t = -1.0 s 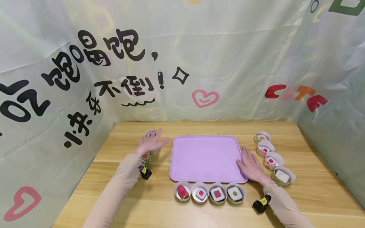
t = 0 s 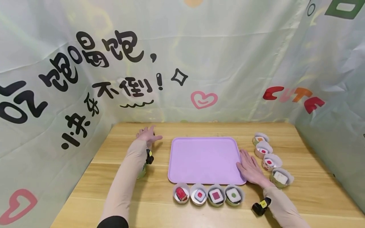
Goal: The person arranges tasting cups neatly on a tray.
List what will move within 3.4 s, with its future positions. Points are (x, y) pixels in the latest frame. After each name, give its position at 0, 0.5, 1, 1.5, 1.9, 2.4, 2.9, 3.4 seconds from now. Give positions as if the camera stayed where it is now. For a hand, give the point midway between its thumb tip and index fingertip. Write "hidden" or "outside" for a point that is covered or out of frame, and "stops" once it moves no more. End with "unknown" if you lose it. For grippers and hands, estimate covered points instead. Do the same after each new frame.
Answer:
pink cup with red-centered sushi: (150, 135) (150, 135) (152, 134) (151, 130) (151, 127) (155, 124) (159, 126) (164, 127)
left hand: (160, 131) (156, 134) (155, 138) (153, 130) (154, 128) (158, 123) (165, 124) (170, 126)

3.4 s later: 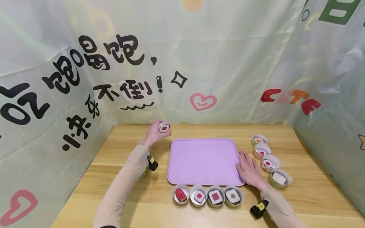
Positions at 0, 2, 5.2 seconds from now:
pink cup with red-centered sushi: (164, 129) (179, 139) (180, 143)
left hand: (170, 128) (186, 139) (184, 144)

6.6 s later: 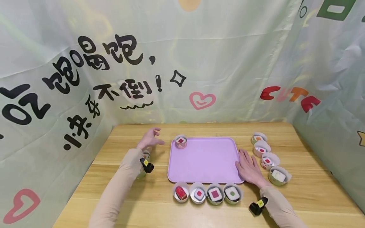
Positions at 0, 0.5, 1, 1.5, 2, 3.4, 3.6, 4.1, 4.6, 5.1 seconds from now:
cup with white and black rice ball: (145, 146) (145, 146) (145, 146) (145, 146) (147, 144) (148, 136) (149, 134) (150, 131) (158, 129) (167, 129)
left hand: (165, 137) (154, 136) (150, 140) (151, 144) (152, 148) (152, 136) (154, 133) (157, 130) (165, 128) (173, 128)

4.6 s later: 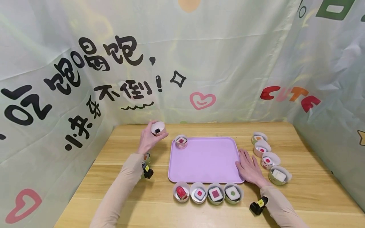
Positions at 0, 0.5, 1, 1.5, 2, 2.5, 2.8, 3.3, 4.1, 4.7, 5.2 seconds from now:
cup with white and black rice ball: (158, 129) (167, 129) (175, 130) (186, 134) (194, 136) (197, 139) (197, 141) (197, 143) (195, 144) (196, 141) (196, 141)
left hand: (165, 128) (173, 128) (181, 130) (192, 133) (200, 136) (202, 141) (203, 141) (203, 144) (201, 144) (201, 141) (201, 140)

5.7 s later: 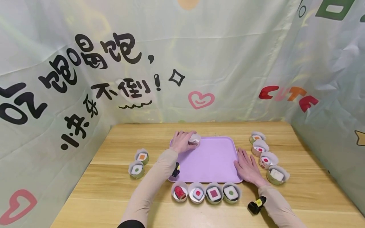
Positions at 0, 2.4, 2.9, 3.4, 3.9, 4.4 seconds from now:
left hand: (200, 140) (164, 134) (152, 142) (146, 144) (151, 157) (153, 155)

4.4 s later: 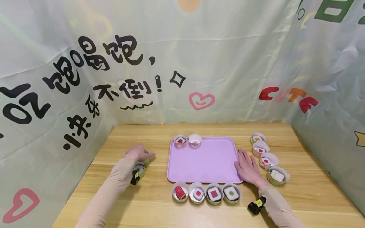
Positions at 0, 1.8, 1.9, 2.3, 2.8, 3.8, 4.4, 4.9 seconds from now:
green cup with orange-centered sushi: (145, 159) (146, 148) (147, 147) (150, 143) (156, 139) (174, 135) (185, 131) (197, 131)
left hand: (154, 155) (151, 149) (152, 147) (156, 143) (163, 140) (180, 136) (193, 132) (204, 133)

